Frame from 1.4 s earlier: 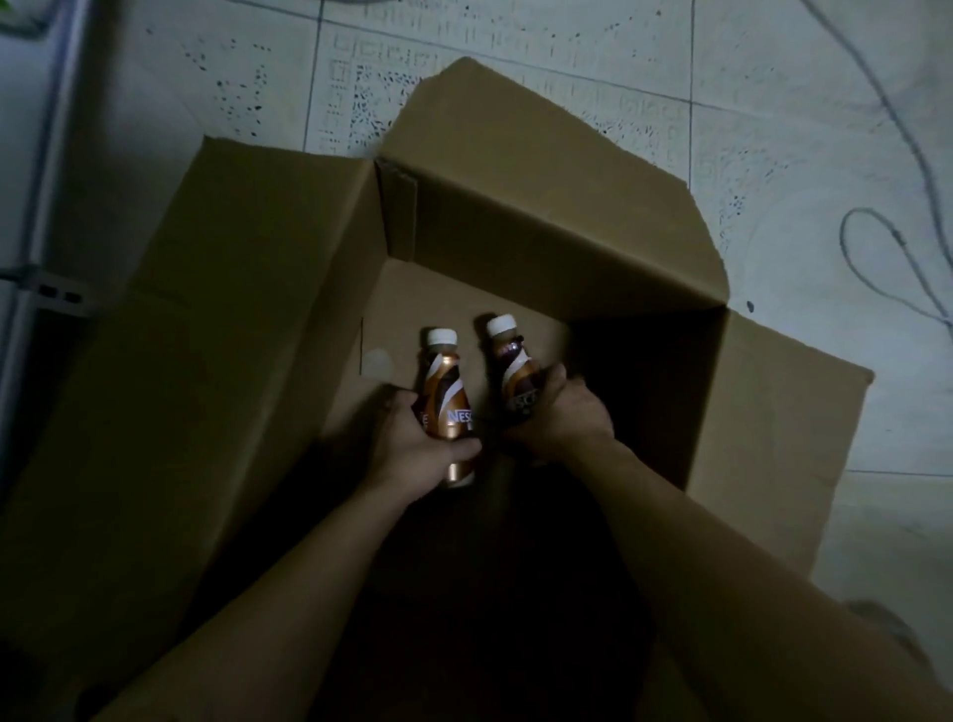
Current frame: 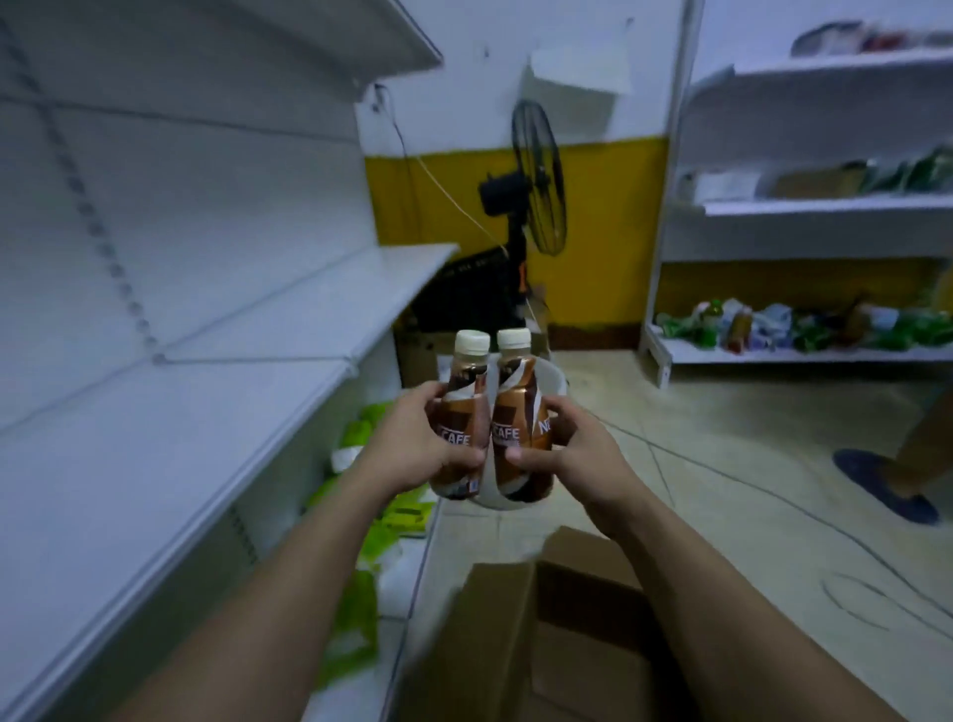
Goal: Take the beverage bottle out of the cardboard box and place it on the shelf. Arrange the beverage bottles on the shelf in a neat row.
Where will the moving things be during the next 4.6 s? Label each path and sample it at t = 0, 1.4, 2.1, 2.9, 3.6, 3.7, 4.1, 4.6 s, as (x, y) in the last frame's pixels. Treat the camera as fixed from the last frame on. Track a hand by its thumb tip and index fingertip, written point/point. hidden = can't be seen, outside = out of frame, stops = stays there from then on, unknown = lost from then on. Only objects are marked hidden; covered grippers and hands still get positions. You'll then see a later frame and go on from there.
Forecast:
Nescafe coffee bottle: (463, 417) outside outside outside stops
Nescafe coffee bottle: (520, 417) (11, 377) outside outside stops
left hand: (487, 468)/(468, 399) outside outside unknown
right hand: (507, 460)/(519, 406) outside/(11, 374) outside/(31, 348) outside unknown

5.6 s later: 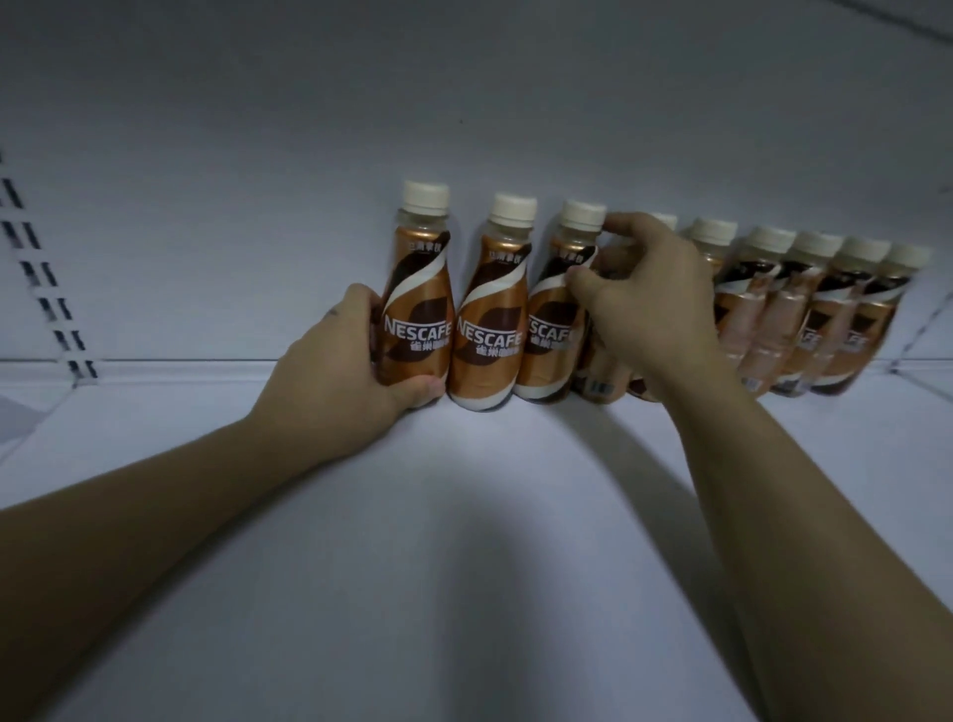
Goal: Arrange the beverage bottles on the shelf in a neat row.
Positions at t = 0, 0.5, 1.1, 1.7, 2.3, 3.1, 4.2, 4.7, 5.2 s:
Nescafe coffee bottle: (493, 305) (493, 305) (493, 305) (493, 299) (527, 305) stops
Nescafe coffee bottle: (558, 304) (559, 305) (558, 315) (558, 315) (558, 315) (564, 323) (578, 324) (607, 319) (607, 319)
Nescafe coffee bottle: (618, 335) (618, 335) (618, 335) (618, 335) (618, 335) (628, 307) stops
Nescafe coffee bottle: (700, 283) (700, 283) (700, 283) (700, 283) (700, 283) (700, 283) (700, 283) (700, 283) (690, 311)
left hand: (450, 383)/(398, 320) (480, 386)/(394, 314) (479, 381)/(398, 314) (466, 386)/(397, 312) (537, 207)/(509, 119) (602, 287)/(610, 207) (598, 285)/(610, 207) (595, 260)/(602, 196) (625, 258)/(625, 171)
right hand: (575, 259)/(601, 209) (551, 259)/(585, 222) (502, 230)/(566, 168) (493, 259)/(523, 198) (669, 158)/(688, 139) (637, 261)/(662, 201) (635, 268)/(683, 200) (760, 173)/(769, 155) (674, 271)/(737, 218)

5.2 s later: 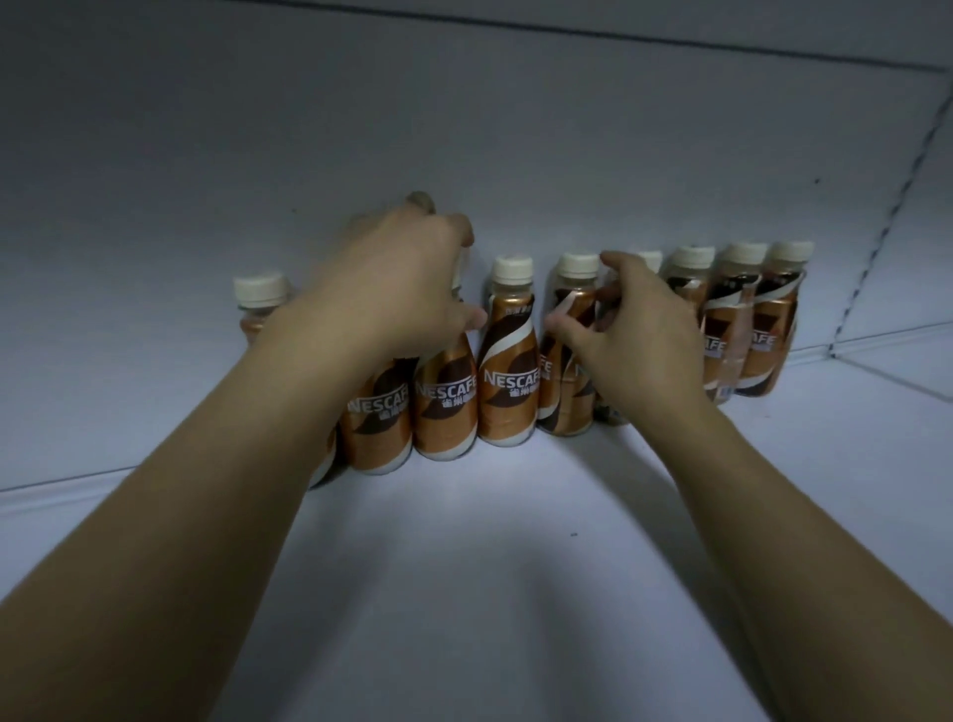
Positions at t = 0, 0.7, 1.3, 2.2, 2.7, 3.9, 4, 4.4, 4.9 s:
Nescafe coffee bottle: (509, 354) (511, 370) (512, 369) (510, 320) stops
Nescafe coffee bottle: (569, 347) (569, 347) (571, 350) (586, 360) (579, 360) (582, 375) stops
Nescafe coffee bottle: (686, 298) (686, 298) (686, 298) (686, 298) (686, 298) (686, 298) (686, 298) (723, 317) (693, 329)
left hand: (485, 309)/(474, 224) (520, 298)/(531, 229) (530, 304)/(534, 231) (612, 295)/(607, 214) (601, 297)/(607, 230) (623, 306)/(610, 225) (645, 288)/(628, 213) (669, 270)/(660, 225) (655, 280)/(651, 235)
right hand: (544, 311)/(600, 249) (567, 324)/(589, 259) (570, 318)/(598, 259) (601, 293)/(648, 270) (630, 307)/(655, 258) (666, 266)/(685, 242) (741, 251)/(734, 239) (693, 271)/(715, 263) (676, 300)/(693, 267)

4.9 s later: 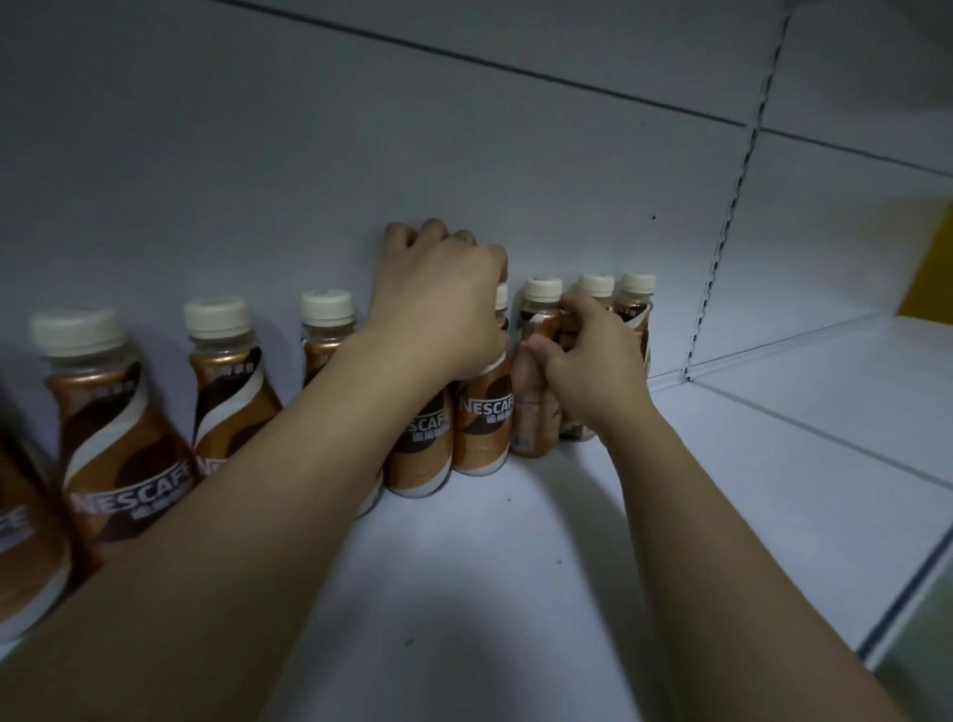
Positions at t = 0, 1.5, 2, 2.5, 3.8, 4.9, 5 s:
Nescafe coffee bottle: (590, 335) (590, 335) (590, 335) (592, 360) (591, 360) (596, 373) (596, 371)
Nescafe coffee bottle: (634, 325) (634, 325) (634, 325) (634, 325) (634, 325) (634, 352) (634, 350)
Nescafe coffee bottle: (536, 372) (538, 375) (539, 372) (542, 385) (540, 386) (538, 399) (538, 399)
left hand: (505, 316)/(499, 267) (500, 324)/(493, 266) (522, 325)/(519, 249) (565, 316)/(548, 270) (553, 324)/(561, 265) (623, 318)/(608, 272) (622, 318)/(609, 272)
right hand: (533, 335)/(548, 300) (523, 332)/(563, 314) (621, 252)/(644, 242) (558, 325)/(598, 299) (578, 319)/(597, 294) (624, 331)/(639, 307) (628, 333)/(628, 316)

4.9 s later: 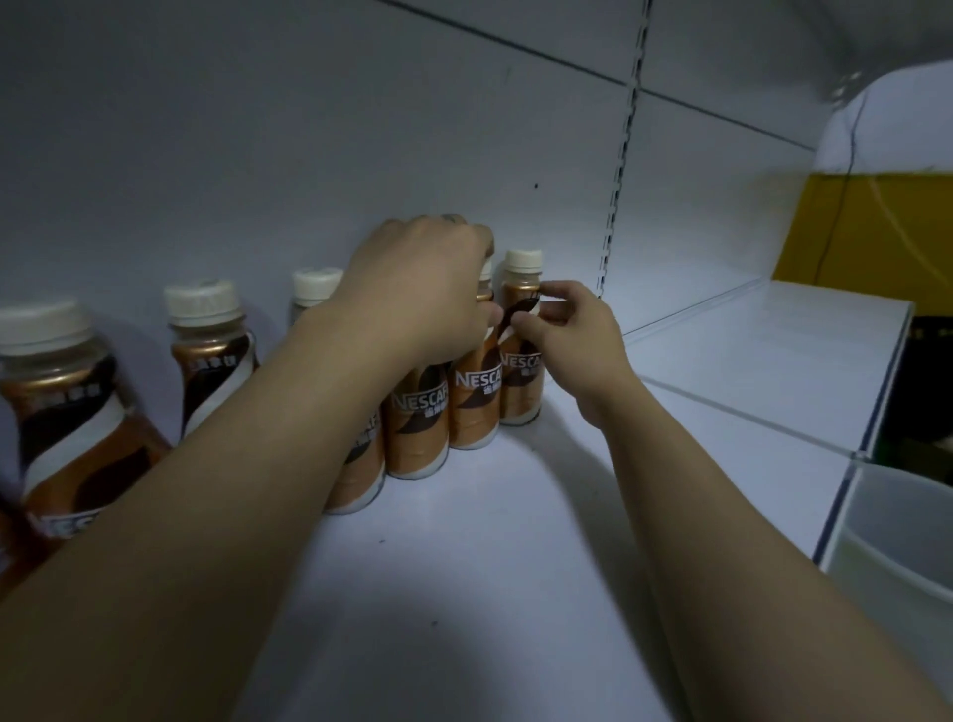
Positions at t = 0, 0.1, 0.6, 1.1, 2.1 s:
Nescafe coffee bottle: (520, 342) (520, 340) (519, 341) (520, 341) (542, 345)
left hand: (503, 304)/(484, 250) (502, 303)/(485, 250) (503, 312)/(483, 247) (475, 303)/(483, 235) (476, 357)/(473, 252)
right hand: (513, 317)/(529, 288) (516, 319)/(518, 299) (502, 311)/(520, 309) (503, 314)/(515, 308) (471, 307)/(532, 227)

